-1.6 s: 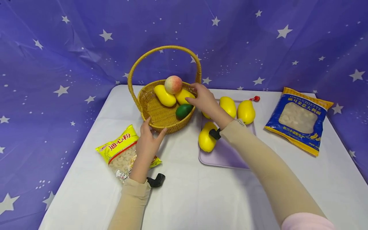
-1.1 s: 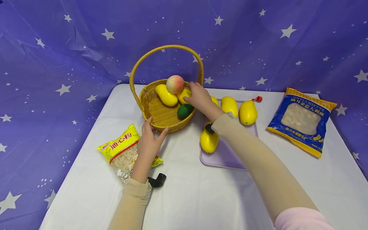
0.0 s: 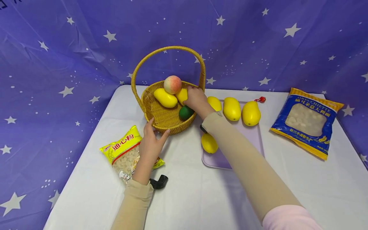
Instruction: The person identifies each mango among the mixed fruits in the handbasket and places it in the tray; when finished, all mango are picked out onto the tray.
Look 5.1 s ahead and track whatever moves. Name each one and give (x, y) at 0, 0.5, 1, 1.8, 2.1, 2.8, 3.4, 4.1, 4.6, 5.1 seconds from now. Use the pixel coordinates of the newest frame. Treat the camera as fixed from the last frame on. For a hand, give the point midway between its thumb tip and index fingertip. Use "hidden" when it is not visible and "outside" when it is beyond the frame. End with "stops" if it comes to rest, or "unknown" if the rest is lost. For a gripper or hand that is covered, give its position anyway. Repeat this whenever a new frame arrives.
yellow mango: (184, 96) (183, 96) (182, 96) (182, 94) (182, 92) (199, 99) (224, 112) (236, 135) stops
right hand: (185, 96) (183, 96) (182, 95) (181, 92) (181, 90) (199, 98) (226, 112) (239, 135) (239, 134) (236, 131)

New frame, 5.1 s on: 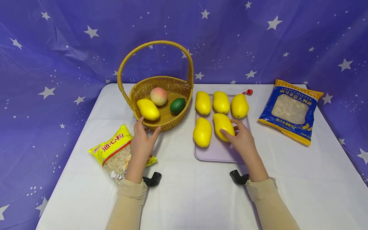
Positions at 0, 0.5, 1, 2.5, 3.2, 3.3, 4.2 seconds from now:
right hand: (226, 125) (223, 127) (224, 128) (183, 103) (156, 106) (154, 107) (149, 109)

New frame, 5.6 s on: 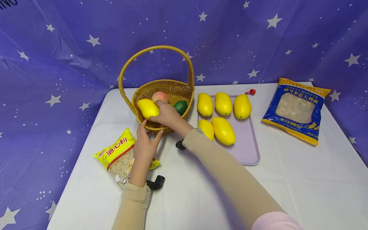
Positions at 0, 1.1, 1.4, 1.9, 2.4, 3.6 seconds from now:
yellow mango: (148, 109) (183, 100) (199, 101) (229, 111) (244, 125) (246, 134)
right hand: (150, 109) (187, 102) (203, 104) (233, 115) (249, 128) (251, 138)

